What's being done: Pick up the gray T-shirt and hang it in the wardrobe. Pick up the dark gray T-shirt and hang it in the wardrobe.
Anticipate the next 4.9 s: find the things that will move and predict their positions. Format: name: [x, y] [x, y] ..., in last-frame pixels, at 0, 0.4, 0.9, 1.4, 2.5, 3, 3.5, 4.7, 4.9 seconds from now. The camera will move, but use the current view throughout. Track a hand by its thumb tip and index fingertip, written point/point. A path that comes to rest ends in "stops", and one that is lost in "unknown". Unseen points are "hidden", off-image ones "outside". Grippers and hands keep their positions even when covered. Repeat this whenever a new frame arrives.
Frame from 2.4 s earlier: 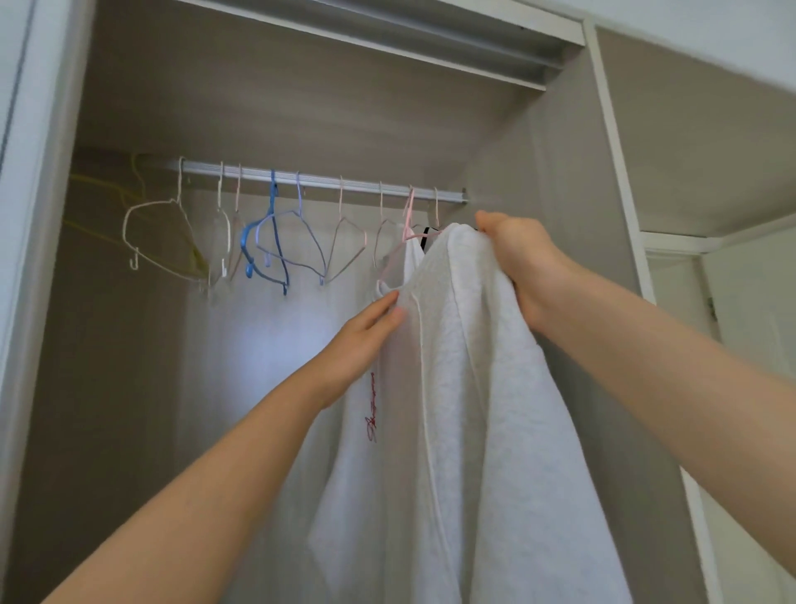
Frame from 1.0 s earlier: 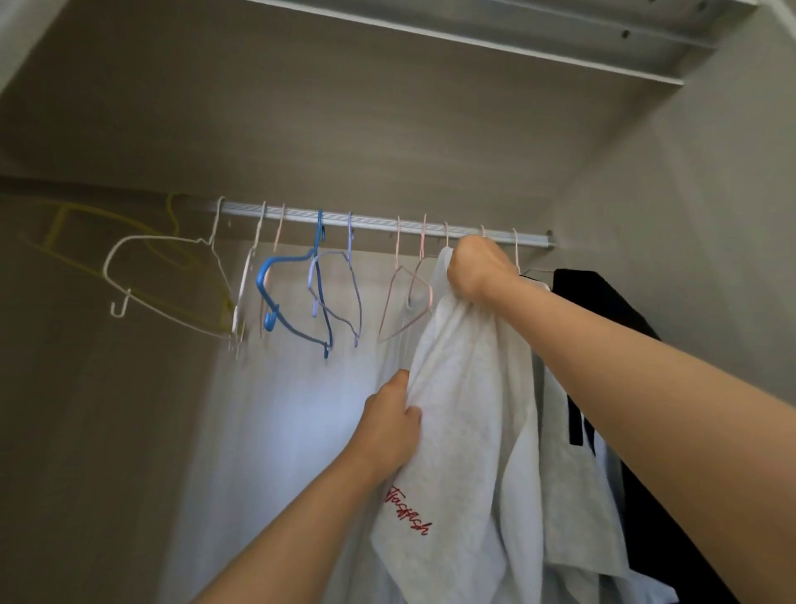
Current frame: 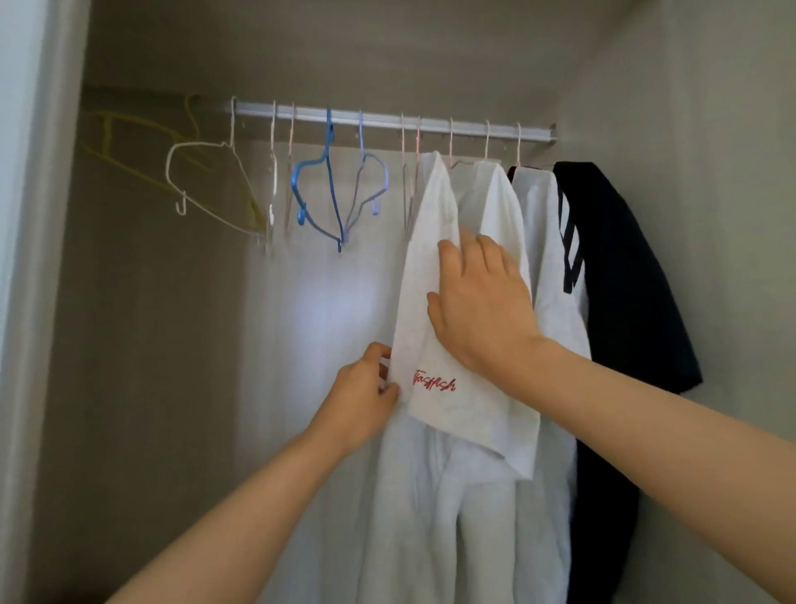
light gray T-shirt with red lettering: [435, 386] [406, 407] [406, 407] hidden hidden hidden hidden hidden hidden
left hand: [390, 377]/[396, 355] [354, 449]/[360, 423] outside unknown
right hand: [437, 293]/[450, 250] [416, 430]/[414, 385] outside unknown

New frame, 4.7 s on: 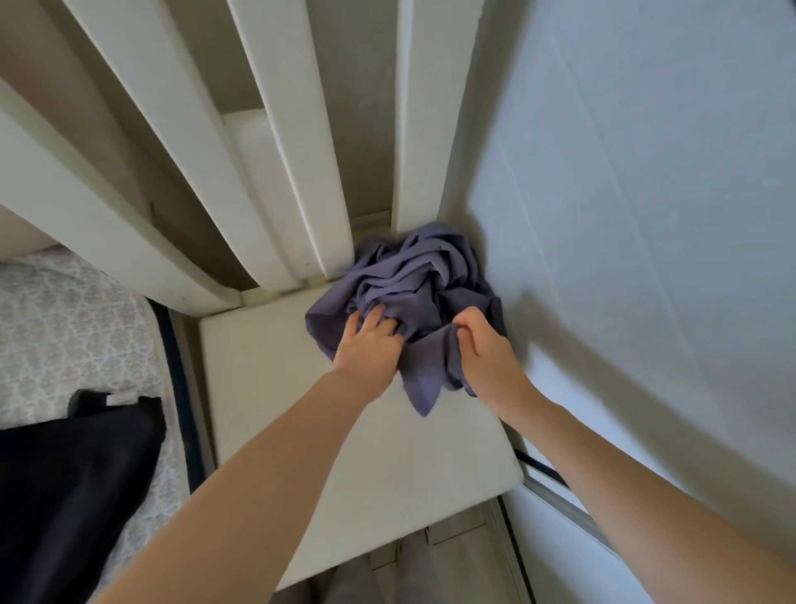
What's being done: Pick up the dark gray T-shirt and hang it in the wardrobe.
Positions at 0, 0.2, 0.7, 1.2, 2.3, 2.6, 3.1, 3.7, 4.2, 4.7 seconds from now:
dark purplish-gray T-shirt: [410, 299] [414, 317] [422, 317] [388, 238] hidden hidden hidden hidden hidden hidden
left hand: [397, 349]/[402, 324] [374, 360]/[376, 338] [432, 357]/[398, 370] unknown
right hand: [463, 330]/[456, 339] [482, 303]/[467, 310] [500, 253]/[474, 259] unknown

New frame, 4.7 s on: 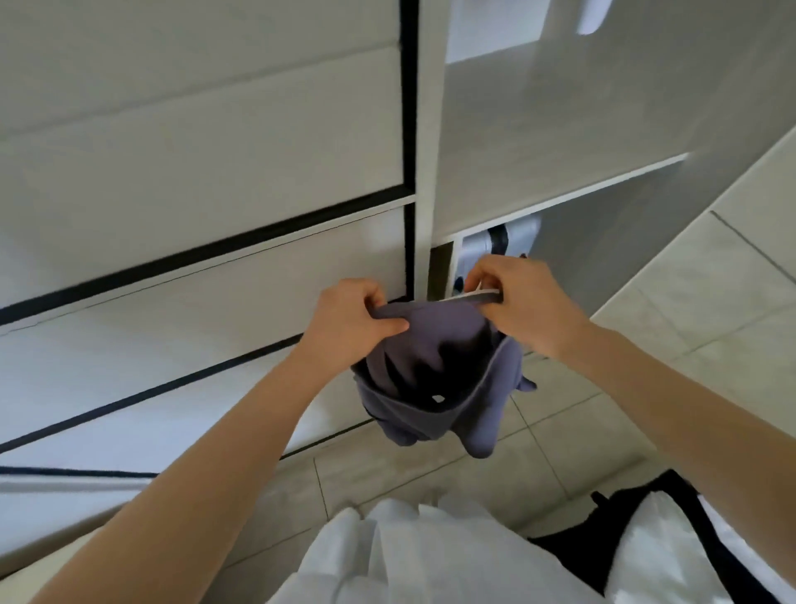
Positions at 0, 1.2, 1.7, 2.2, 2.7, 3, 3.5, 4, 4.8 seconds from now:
dark purplish-gray T-shirt: [438, 374] [573, 242] [626, 222] [646, 200] [672, 132] [680, 44] outside outside outside
left hand: [404, 325]/[380, 321] [529, 189]/[522, 207] [506, 200]/[507, 221] [540, 168]/[555, 162] outside outside outside unknown
right hand: [486, 301]/[470, 295] [669, 182]/[664, 170] [714, 132]/[690, 124] [701, 91]/[711, 108] outside outside outside unknown

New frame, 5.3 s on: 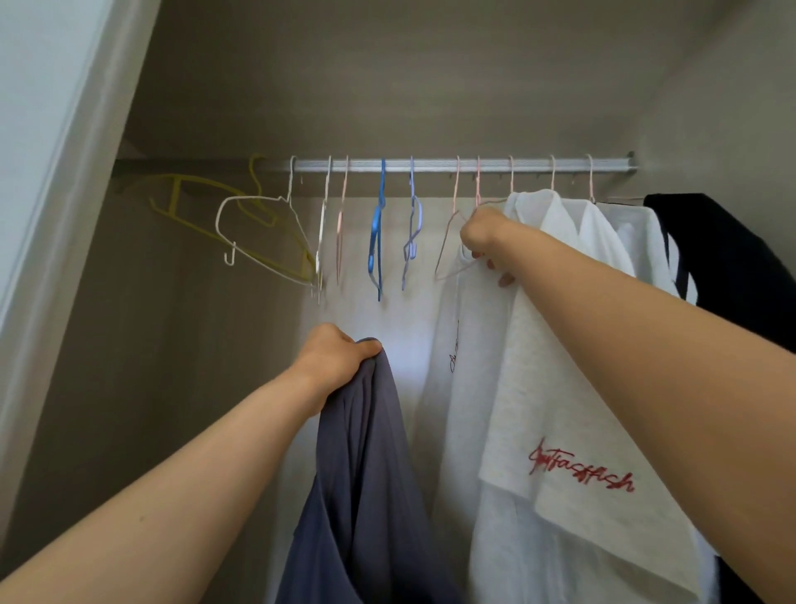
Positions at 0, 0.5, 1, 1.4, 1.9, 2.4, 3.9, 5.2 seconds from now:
dark purplish-gray T-shirt: [361, 498] [371, 530] outside outside outside outside outside outside
pale pink wire hanger: [455, 222] [455, 204] [472, 273] [537, 396] outside outside [434, 413] [523, 392]
left hand: [378, 343]/[349, 358] [391, 357]/[366, 376] [397, 416]/[380, 427] [402, 454]/[372, 494] [385, 519]/[334, 530] [412, 492]/[385, 522] [305, 382]/[340, 371] [200, 448]/[184, 481]
right hand: [481, 235]/[476, 247] [473, 222]/[467, 226] [497, 316]/[479, 329] [593, 453]/[589, 482] outside outside outside [732, 515]/[754, 582]

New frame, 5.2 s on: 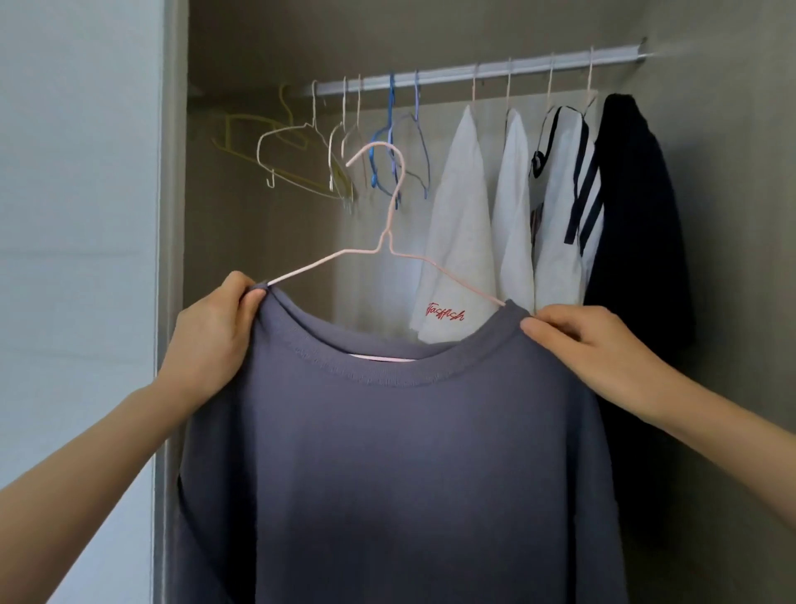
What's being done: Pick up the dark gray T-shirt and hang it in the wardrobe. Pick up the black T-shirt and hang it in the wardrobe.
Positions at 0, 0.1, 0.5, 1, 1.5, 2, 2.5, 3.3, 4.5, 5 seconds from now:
dark purplish-gray T-shirt: [398, 467] [395, 462] [390, 427] [411, 382] [398, 337] [399, 322] [406, 293] [403, 297] [372, 364] [372, 364]
pale pink wire hanger: [387, 253] [381, 250] [375, 228] [394, 179] [406, 107] [420, 83] [441, 91] [412, 121] hidden hidden
left hand: [259, 288]/[255, 304] [260, 289]/[252, 310] [287, 275]/[282, 295] [334, 253]/[332, 248] [409, 179]/[431, 192] [397, 252]/[400, 242] [409, 231]/[414, 230] [414, 244]/[409, 247] [157, 463]/[160, 442] outside
right hand: [519, 321]/[528, 353] [521, 306]/[531, 349] [513, 269]/[484, 282] [497, 190]/[468, 202] [471, 107]/[444, 125] [438, 102]/[425, 121] [439, 136]/[446, 116] [431, 151]/[439, 138] [225, 436]/[226, 412] outside

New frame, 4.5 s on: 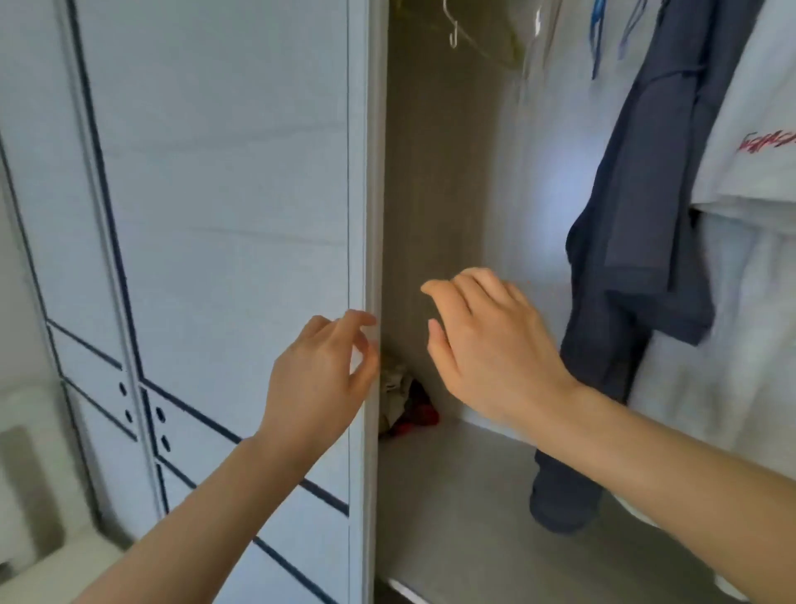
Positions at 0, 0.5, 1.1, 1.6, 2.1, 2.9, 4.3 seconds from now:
left hand: [376, 340]/[375, 320] [202, 549]/[203, 533] outside outside outside outside outside
right hand: [443, 321]/[438, 297] [237, 544]/[235, 516] outside outside outside outside outside

